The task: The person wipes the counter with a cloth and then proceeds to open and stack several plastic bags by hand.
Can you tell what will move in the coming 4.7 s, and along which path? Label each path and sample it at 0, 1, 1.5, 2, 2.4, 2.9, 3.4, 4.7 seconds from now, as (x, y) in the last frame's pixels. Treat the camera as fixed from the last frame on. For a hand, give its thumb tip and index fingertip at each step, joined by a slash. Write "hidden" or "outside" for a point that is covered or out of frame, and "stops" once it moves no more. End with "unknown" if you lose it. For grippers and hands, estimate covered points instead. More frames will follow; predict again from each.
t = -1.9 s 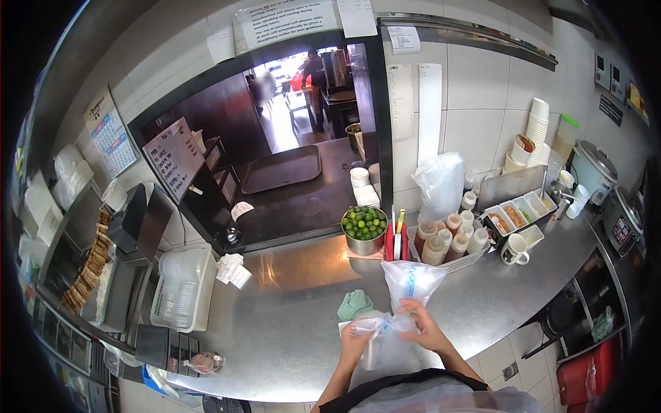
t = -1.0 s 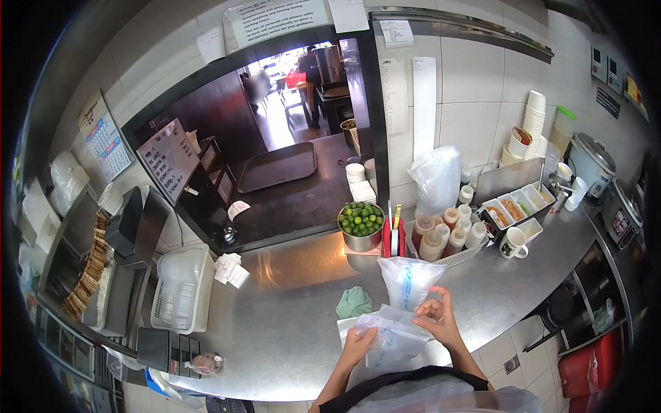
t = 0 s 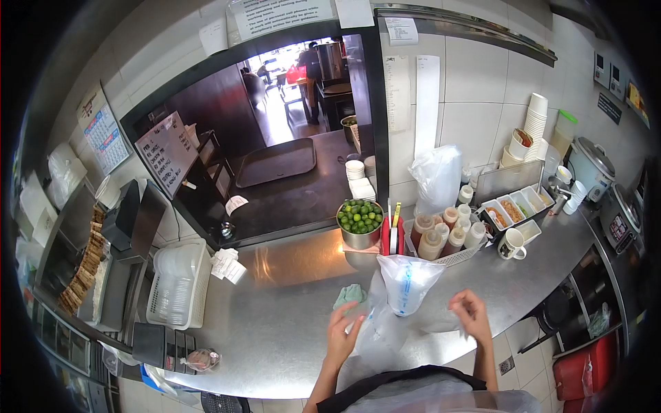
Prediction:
clear plastic bag with blue print: (378, 332) (391, 351) (411, 351) (421, 312) (430, 273) (423, 269) (410, 287) (413, 283)
clear plastic bag with blue print: (442, 322) hidden hidden hidden (429, 329) (429, 329) (429, 329) (415, 338)
left hand: (361, 317)/(360, 312) (396, 331)/(385, 335) (395, 332)/(393, 343) (402, 286)/(403, 284) (394, 268)/(394, 264) (391, 275)/(390, 273) (390, 291)/(389, 289) (415, 347)/(413, 334)
right hand: (451, 312)/(453, 301) (408, 358)/(407, 356) (432, 336)/(428, 347) (448, 290)/(448, 292) (429, 271)/(429, 261) (426, 284)/(423, 275) (422, 289)/(422, 278) (421, 314)/(422, 311)

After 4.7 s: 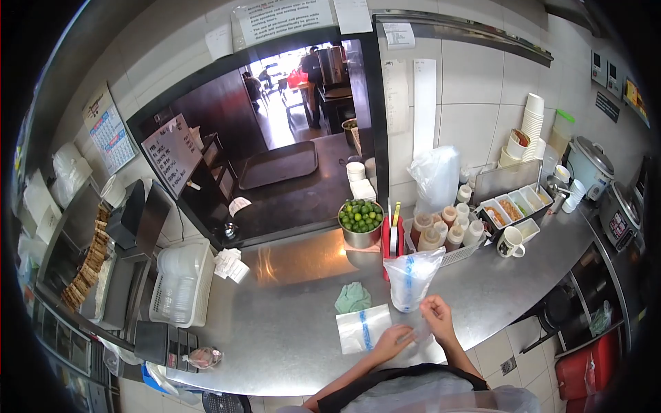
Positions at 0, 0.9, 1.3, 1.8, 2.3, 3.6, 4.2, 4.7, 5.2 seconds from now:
clear plastic bag with blue print: (415, 332) (404, 335) (406, 348) (397, 347) (425, 344) (412, 278) (409, 284) (410, 281) (411, 277)
left hand: (416, 343)/(413, 329) (392, 323)/(394, 319) (402, 328)/(405, 319) (380, 317)/(378, 335) (391, 340)/(395, 341) (395, 280)/(400, 285) (383, 290)/(385, 294) (388, 293)/(389, 290) (360, 310)/(355, 301)
right hand: (421, 309)/(422, 306) (410, 326)/(407, 304) (409, 327)/(409, 326) (416, 348)/(414, 350) (449, 337)/(445, 339) (412, 270)/(407, 269) (426, 289)/(426, 285) (433, 281)/(427, 278) (443, 307)/(440, 303)

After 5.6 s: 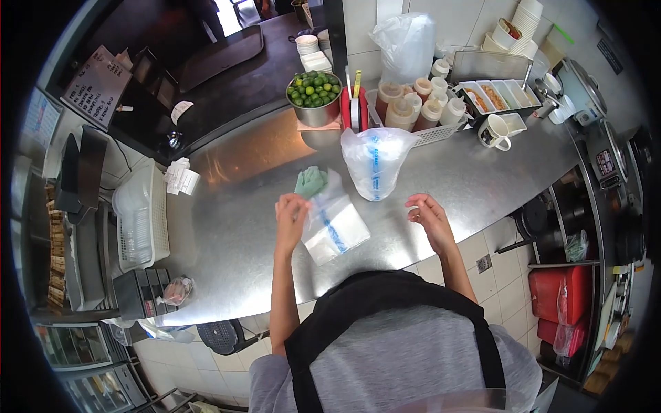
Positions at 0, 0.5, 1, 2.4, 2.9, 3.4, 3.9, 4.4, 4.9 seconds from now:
clear plastic bag with blue print: (328, 210) (343, 206) (365, 213) (385, 243) (383, 168) (380, 162) (371, 160) (370, 152) (374, 155)
left hand: (310, 208)/(307, 202) (310, 209)/(325, 206) (323, 207)/(321, 203) (340, 221)/(353, 224) (364, 138)/(353, 135) (351, 165)/(351, 165) (361, 192)/(352, 172) (385, 191)/(361, 152) (388, 226)/(358, 181)
right hand: (418, 204)/(412, 198) (363, 193)/(363, 182) (411, 178)/(410, 182) (407, 211)/(410, 218) (401, 139)/(402, 142) (388, 168)/(383, 157) (393, 183)/(396, 170) (405, 174)/(403, 178) (427, 173)/(420, 179)

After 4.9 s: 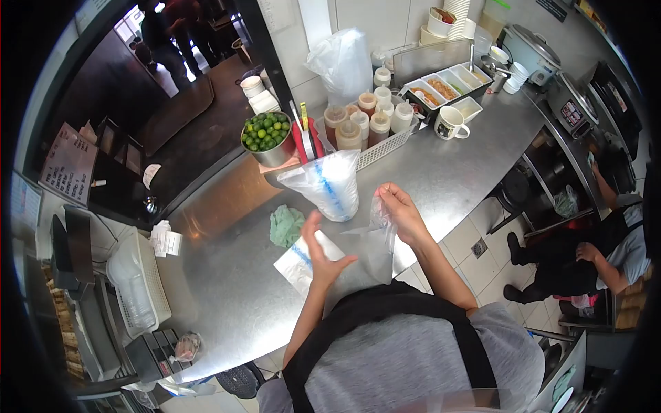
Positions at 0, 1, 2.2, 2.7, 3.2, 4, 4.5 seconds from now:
clear plastic bag with blue print: (372, 246) (352, 272) (335, 185) (336, 189) (336, 192) (330, 191) (330, 191)
clear plastic bag with blue print: hidden hidden hidden hidden hidden (313, 262) (304, 245)
left hand: (357, 249)/(318, 214) (341, 237)/(350, 247) (320, 194)/(324, 192) (320, 198)/(326, 199) (320, 212)/(319, 206) (303, 272)/(300, 267) (271, 252)/(279, 251)
right hand: (383, 188)/(377, 196) (386, 207)/(382, 221) (344, 186)/(342, 182) (347, 182)/(344, 181) (359, 186)/(355, 186) (409, 196)/(401, 198) (334, 248)/(333, 210)

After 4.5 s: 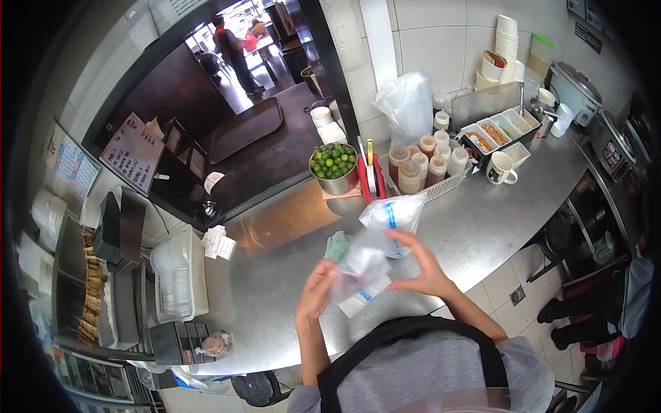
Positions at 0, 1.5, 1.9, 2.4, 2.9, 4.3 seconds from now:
clear plastic bag with blue print: (362, 266) (400, 288) (399, 294) (401, 298) (417, 252) (392, 221)
left hand: (331, 269)/(338, 269) (383, 271)/(384, 263) (390, 265)/(385, 269) (385, 276)/(388, 291) (390, 223)/(391, 224) (379, 228)/(385, 226)
right hand: (390, 271)/(394, 238) (413, 268)/(417, 263) (400, 277)/(396, 265) (417, 261)/(418, 275) (429, 204)/(427, 207) (395, 218)/(391, 217)

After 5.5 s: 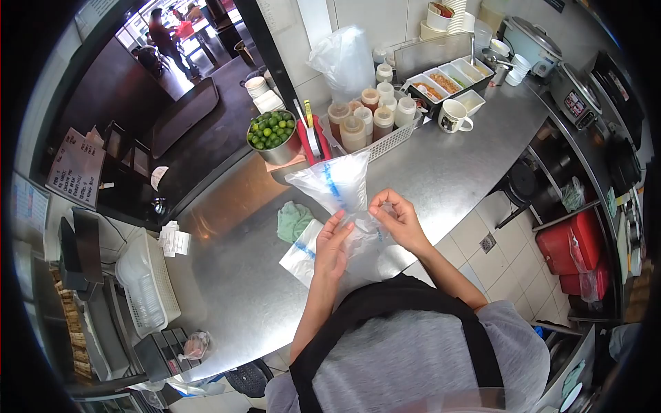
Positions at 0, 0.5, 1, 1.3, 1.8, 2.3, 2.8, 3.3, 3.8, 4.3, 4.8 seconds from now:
clear plastic bag with blue print: (362, 246) (362, 251) (344, 261) (364, 220) (338, 185) (336, 186) (337, 188) (336, 181) (338, 184) stops
clear plastic bag with blue print: hidden hidden hidden hidden hidden hidden hidden (320, 257) (320, 257) (321, 255) (307, 244)
left hand: (350, 224)/(344, 209) (349, 225)/(350, 227) (296, 236)/(309, 261) (321, 183)/(316, 179) (330, 198)/(333, 195) (326, 194)/(331, 194) (323, 216)/(324, 211) (341, 211)/(327, 187) (291, 227)/(287, 219) (307, 263)/(305, 257) (278, 250)/(287, 244)
right hand: (370, 212)/(372, 209) (372, 251)/(360, 238) (376, 250)/(368, 251) (368, 160)/(361, 156) (355, 181)/(353, 175) (353, 181)/(353, 178) (370, 185)/(364, 186) (363, 208)/(366, 171) (348, 212)/(352, 175) (366, 225)/(370, 182) (345, 245)/(340, 209)

